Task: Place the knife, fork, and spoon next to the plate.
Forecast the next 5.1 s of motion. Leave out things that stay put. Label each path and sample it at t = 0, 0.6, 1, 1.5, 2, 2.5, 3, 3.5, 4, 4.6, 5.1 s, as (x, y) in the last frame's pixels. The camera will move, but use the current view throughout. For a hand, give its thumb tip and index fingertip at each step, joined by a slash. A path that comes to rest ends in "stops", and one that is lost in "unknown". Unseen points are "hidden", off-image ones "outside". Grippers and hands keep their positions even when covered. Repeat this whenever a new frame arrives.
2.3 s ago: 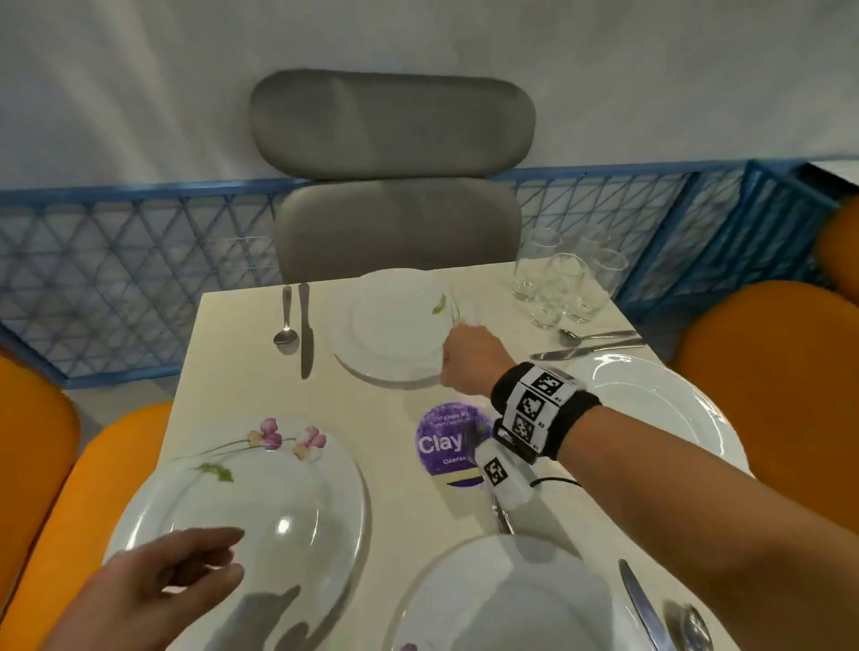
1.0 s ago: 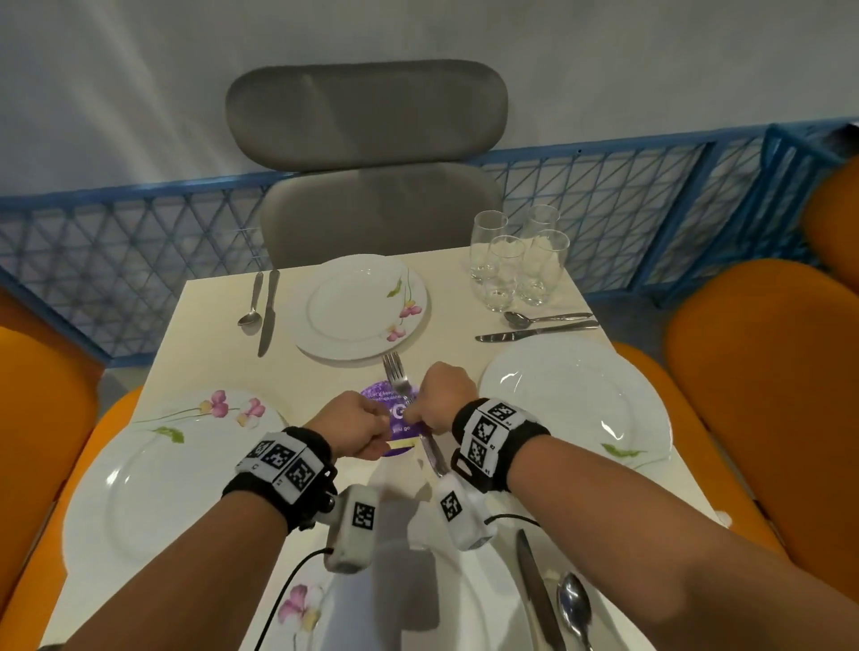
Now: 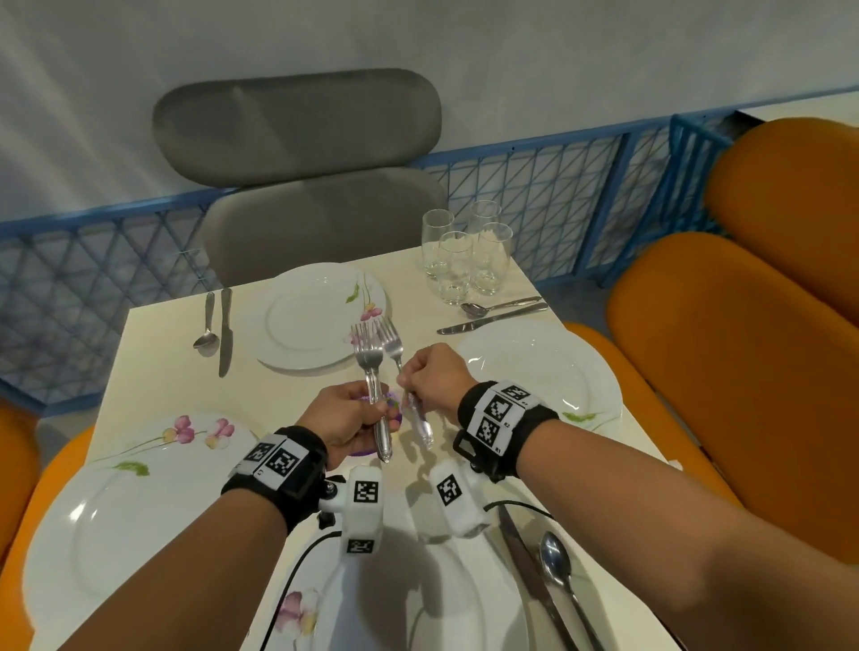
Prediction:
silver fork: (405, 381) (554, 475) (569, 493) (568, 489) (567, 486) (565, 488) (570, 489) (605, 467) stops
silver fork: hidden hidden hidden hidden hidden hidden hidden (439, 433) (306, 554) outside outside
silver fork: (374, 391) (351, 400) (372, 394) (384, 391) (385, 392) (392, 396) (405, 411) (431, 459) (244, 570) outside outside
left hand: (382, 415)/(390, 399) (361, 422)/(372, 409) (385, 419)/(395, 404) (402, 416)/(409, 402) (405, 418)/(414, 402) (414, 420)/(426, 405) (428, 439)/(435, 427) (460, 506)/(462, 494) (246, 638)/(246, 622) outside outside
right hand: (404, 380)/(406, 386) (581, 481)/(569, 480) (598, 486)/(593, 489) (593, 482)/(587, 480) (596, 475)/(599, 474) (597, 475)/(595, 471) (594, 467)/(593, 470) (460, 481)/(457, 485) (275, 615)/(274, 620) outside outside

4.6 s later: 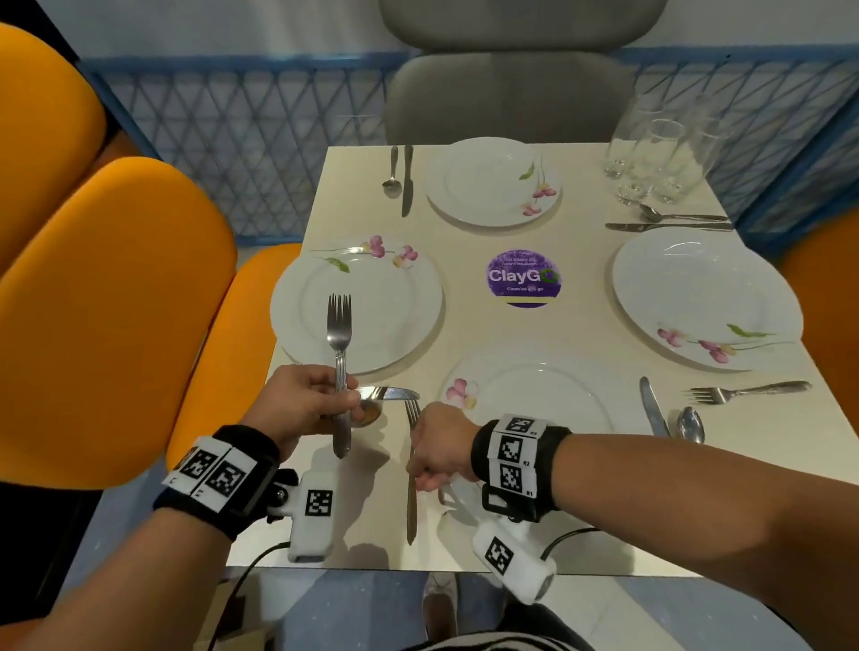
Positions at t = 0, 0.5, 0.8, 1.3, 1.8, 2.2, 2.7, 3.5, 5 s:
silver fork: (412, 467) (410, 481) (407, 484) (415, 476) (425, 472) (426, 474) (421, 477) (421, 477) hidden
silver fork: hidden hidden hidden hidden hidden hidden hidden (374, 301) (361, 234)
silver fork: (341, 373) (330, 376) (322, 380) (309, 380) (317, 381) (326, 377) (332, 371) (358, 325) (279, 258)
left hand: (358, 398)/(354, 387) (349, 403)/(346, 389) (341, 406)/(339, 395) (331, 407)/(328, 395) (338, 408)/(338, 396) (347, 403)/(346, 389) (345, 391)/(348, 382) (372, 303)/(385, 303) (276, 262)/(288, 265)
right hand: (424, 484)/(419, 462) (407, 476)/(411, 467) (415, 463)/(411, 469) (393, 466)/(390, 471) (402, 466)/(414, 477) (407, 469)/(415, 477) (396, 448)/(401, 457) (391, 278)/(386, 293) (376, 225)/(371, 230)

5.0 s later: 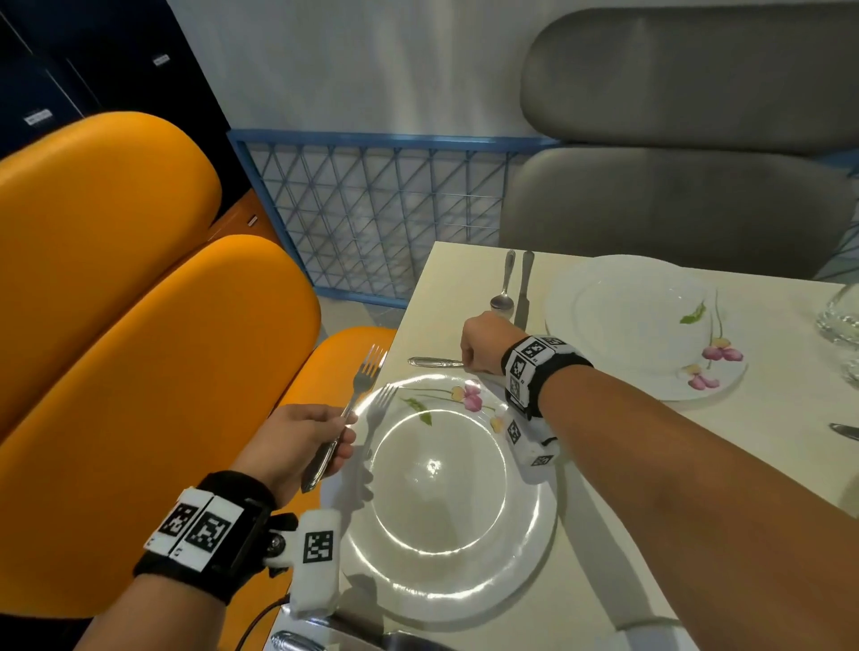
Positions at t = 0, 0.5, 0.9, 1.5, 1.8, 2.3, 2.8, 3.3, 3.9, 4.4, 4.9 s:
silver fork: (345, 416) (352, 421) (360, 422) (461, 421) (608, 357) (790, 312) hidden hidden hidden hidden hidden
left hand: (340, 423)/(354, 426) (347, 426)/(363, 428) (355, 425)/(372, 428) (470, 412)/(480, 422) (510, 391)/(508, 382) (513, 415)/(512, 411) unknown
right hand: (475, 361)/(468, 366) (480, 364)/(471, 369) (460, 353)/(450, 348) (497, 399)/(480, 403) (641, 357)/(623, 361) (810, 307)/(806, 322) unknown

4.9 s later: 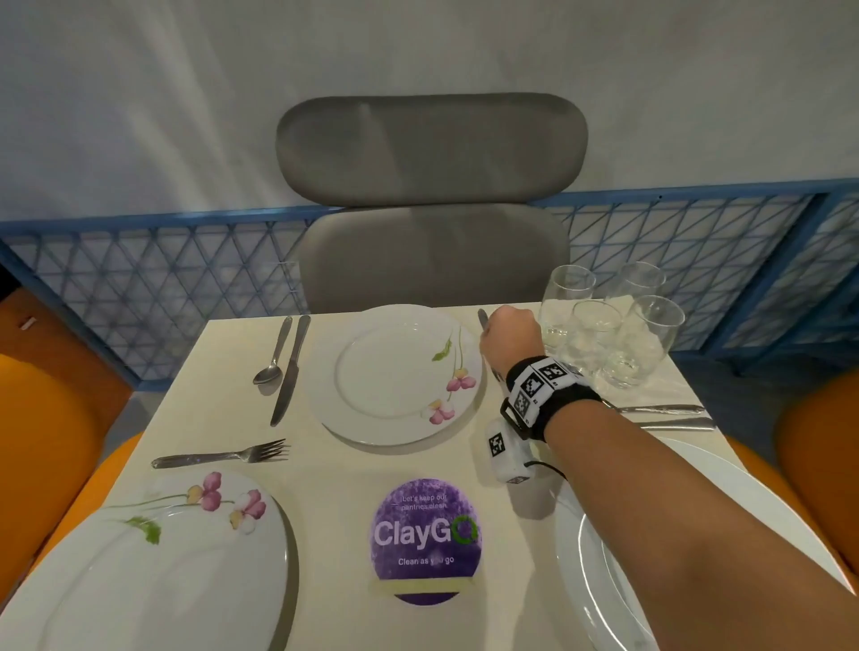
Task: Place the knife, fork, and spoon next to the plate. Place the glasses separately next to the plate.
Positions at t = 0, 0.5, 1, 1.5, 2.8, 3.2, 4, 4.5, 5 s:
clear drinking glass: (588, 341) (588, 341) (588, 341) (586, 340) (459, 367) (350, 435) (331, 452) stops
clear drinking glass: (642, 341) (642, 341) (642, 341) (642, 340) (566, 352) (517, 414) (492, 429) stops

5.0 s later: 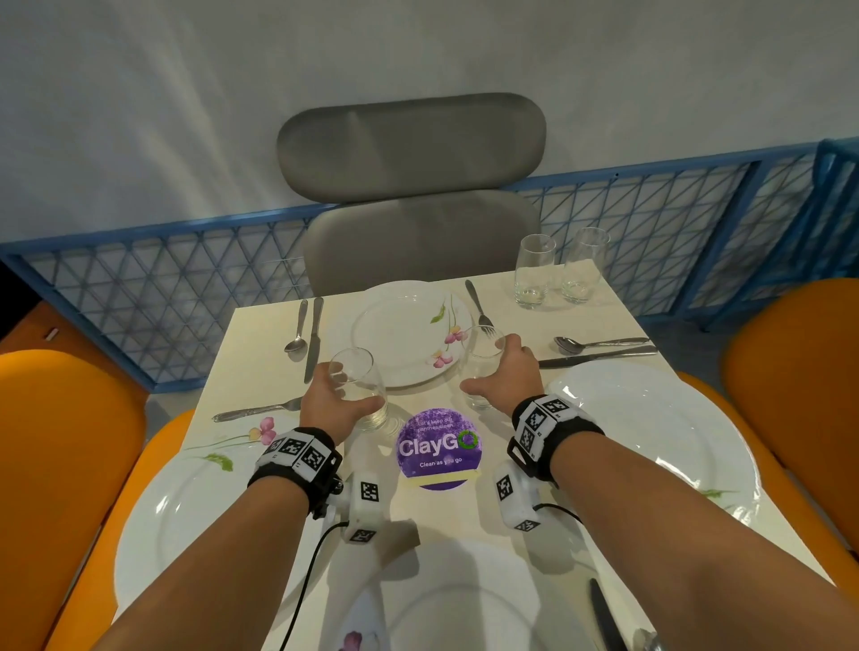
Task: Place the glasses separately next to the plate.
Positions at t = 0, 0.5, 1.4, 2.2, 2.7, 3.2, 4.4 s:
clear drinking glass: (483, 368) (479, 365) hidden (507, 384) stops
clear drinking glass: (534, 270) (534, 270) (534, 270) (534, 266) (536, 267) (578, 261) (381, 494)
clear drinking glass: (582, 264) (582, 264) (582, 264) (580, 262) (586, 264) (633, 257) (510, 467)
left hand: (382, 398)/(343, 366) (381, 403)/(341, 369) (558, 272)/(512, 232) (559, 272)/(503, 266) (564, 268)/(521, 258) (614, 261)/(559, 242) (405, 506)/(369, 469)
right hand: (461, 384)/(497, 347) (460, 385)/(496, 347) (590, 284)/(626, 258) (574, 269)/(607, 247) (575, 270)/(601, 255) (619, 259)/(651, 244) (488, 482)/(525, 437)

